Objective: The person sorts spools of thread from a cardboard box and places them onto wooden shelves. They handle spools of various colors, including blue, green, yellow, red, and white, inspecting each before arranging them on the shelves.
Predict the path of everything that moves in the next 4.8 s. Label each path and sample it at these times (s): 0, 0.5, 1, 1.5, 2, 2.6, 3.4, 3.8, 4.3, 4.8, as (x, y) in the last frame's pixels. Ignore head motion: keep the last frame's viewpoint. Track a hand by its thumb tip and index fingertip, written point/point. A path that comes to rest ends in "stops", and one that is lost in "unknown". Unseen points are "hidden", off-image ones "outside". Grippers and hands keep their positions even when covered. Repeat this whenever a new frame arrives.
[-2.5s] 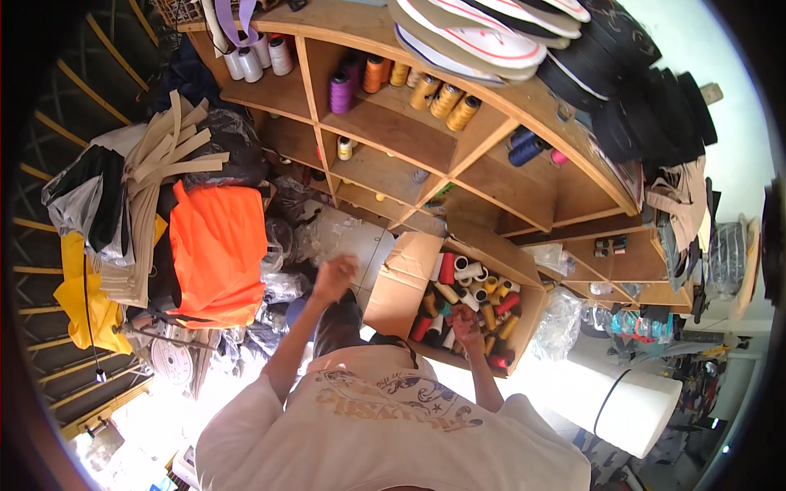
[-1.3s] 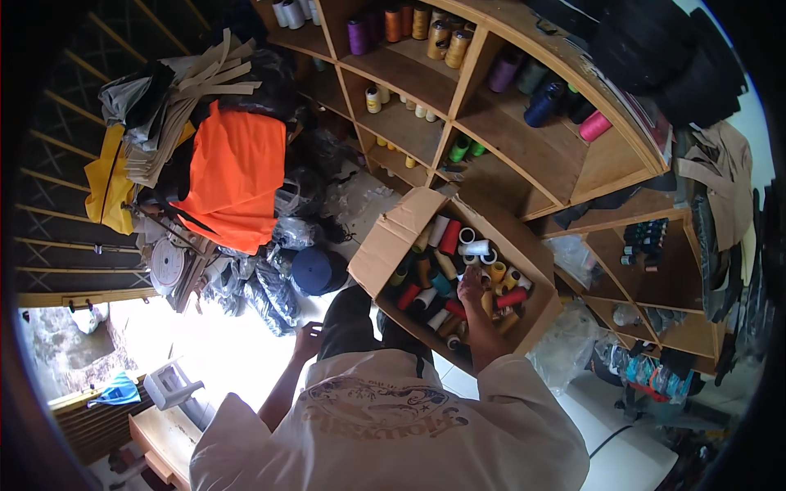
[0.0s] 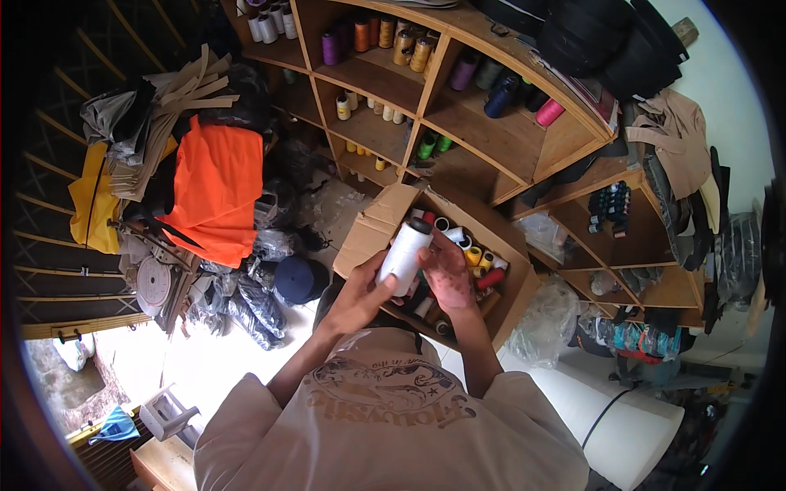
smaller white thread spool: (404, 257) (403, 260) (386, 280) (368, 288) (360, 293) (354, 290) (331, 250) (331, 255) (317, 242) (313, 233)
larger white thread spool: (455, 267) (455, 267) (455, 267) (455, 267) (456, 262) (453, 264) (338, 264) (330, 263) (356, 291) (361, 302)
left hand: (394, 267)/(406, 260) (367, 249)/(375, 240) (388, 274)/(381, 238) (371, 279)/(381, 280) (362, 284)/(371, 285) (354, 281)/(363, 278) (355, 258)/(343, 234) (350, 254)/(344, 240) (339, 253)/(336, 238) (342, 256)/(330, 235)
right hand: (419, 252)/(410, 228) (425, 256)/(414, 227) (405, 274)/(394, 252) (459, 270)/(462, 256) (457, 267)/(462, 254) (460, 278)/(463, 267) (389, 284)/(395, 274) (381, 287)/(391, 247) (429, 274)/(413, 256) (427, 280)/(410, 266)

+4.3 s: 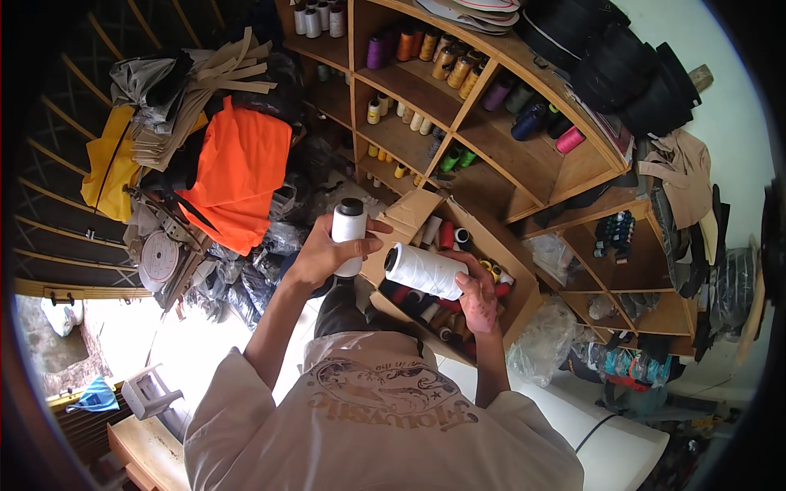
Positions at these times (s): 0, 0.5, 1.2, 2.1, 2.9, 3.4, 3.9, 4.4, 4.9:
smaller white thread spool: (349, 236) (351, 226) (394, 223) (389, 250) (383, 229) (351, 225) (363, 225) (367, 249) (376, 243)
larger white thread spool: (426, 271) (431, 282) (412, 296) (428, 276) (408, 278) (427, 259) (420, 259) (431, 246) (423, 242)
left hand: (379, 246)/(374, 232) (384, 248)/(375, 227) (419, 240)/(414, 208) (402, 281)/(391, 243) (405, 266)/(391, 241) (376, 233)/(373, 215) (395, 232)/(382, 220) (379, 238)/(379, 220) (368, 238)/(385, 214)
right hand: (459, 274)/(443, 257) (456, 280)/(439, 266) (426, 300)/(418, 276) (429, 290)/(430, 264) (420, 302)/(421, 268) (432, 288)/(445, 250) (450, 271)/(409, 263) (450, 281)/(402, 269) (423, 275)/(408, 251)

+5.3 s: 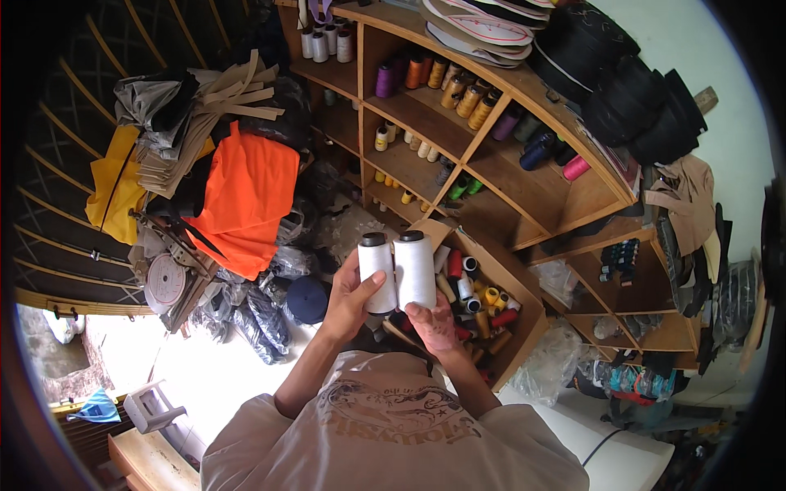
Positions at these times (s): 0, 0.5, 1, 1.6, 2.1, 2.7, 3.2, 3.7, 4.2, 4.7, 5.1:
smaller white thread spool: (377, 273) (303, 100) (301, 57) (298, 50) stops
larger white thread spool: (414, 270) (336, 154) (335, 126) (316, 93) (297, 57) (307, 50) (312, 55) stops
left hand: (382, 272)/(383, 245) (306, 98)/(298, 90) (304, 59)/(294, 48) (312, 107)/(321, 101) (313, 84)/(302, 77) (318, 69)/(301, 64) (353, 250)/(350, 247) (316, 344)/(310, 342) (327, 359)/(322, 357) (327, 368)/(322, 366) (365, 323)/(360, 315)
right hand: (409, 306)/(403, 283) (334, 218)/(344, 199) (327, 183)/(342, 168) (313, 151)/(327, 134) (324, 155)/(355, 131) (363, 229)/(370, 220) (423, 294)/(421, 295) (469, 353)/(482, 342) (485, 304)/(491, 294) (481, 313)/(487, 305) (487, 308)/(489, 309)

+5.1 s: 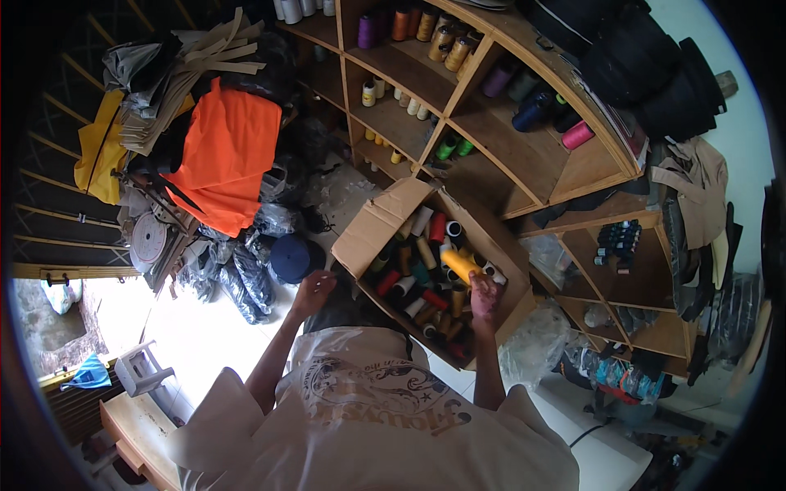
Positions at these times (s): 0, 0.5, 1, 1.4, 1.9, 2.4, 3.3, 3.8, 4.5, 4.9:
yellow thread spool: (462, 266) (401, 274) (389, 287) (404, 308) (469, 271) (433, 298) (392, 306) (397, 300) (389, 305) (429, 273)
left hand: (335, 283)/(332, 274) (379, 271)/(389, 225) (390, 282)/(398, 266) (408, 245)/(400, 263) (340, 254)/(342, 249) (395, 266)/(402, 259) (392, 258)/(395, 257) (373, 220)/(391, 204) (351, 200)/(356, 199) (353, 215)/(379, 191)
right hand: (469, 277)/(471, 278) (428, 290)/(428, 264) (410, 310)/(432, 272) (428, 318)/(443, 280) (502, 285)/(488, 269) (477, 307)/(468, 270) (412, 316)/(433, 275) (423, 313)/(442, 272) (405, 316)/(432, 275) (466, 284)/(461, 254)

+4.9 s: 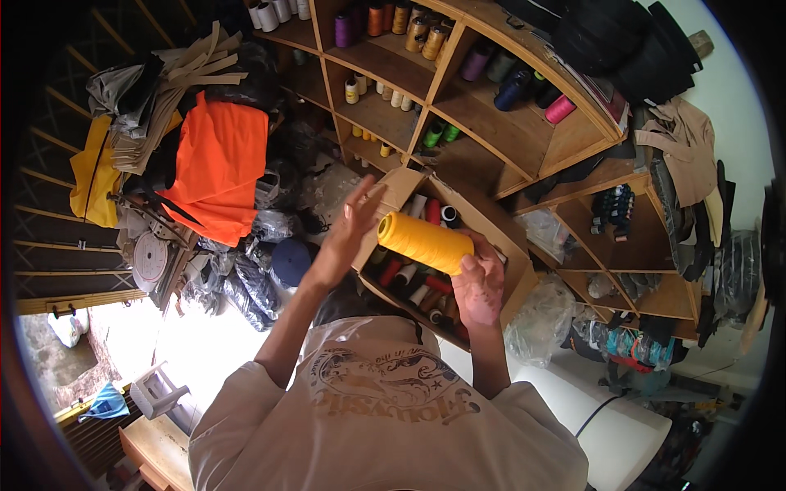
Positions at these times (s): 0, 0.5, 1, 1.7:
yellow thread spool: (425, 243) (406, 259) (394, 276) (372, 298)
left hand: (348, 205)/(371, 181) (377, 237)/(387, 239) (373, 258)/(382, 257) (375, 254)/(378, 258)
right hand: (464, 259)/(457, 231) (422, 269)/(435, 240) (406, 283)/(415, 257) (403, 299)/(403, 268)

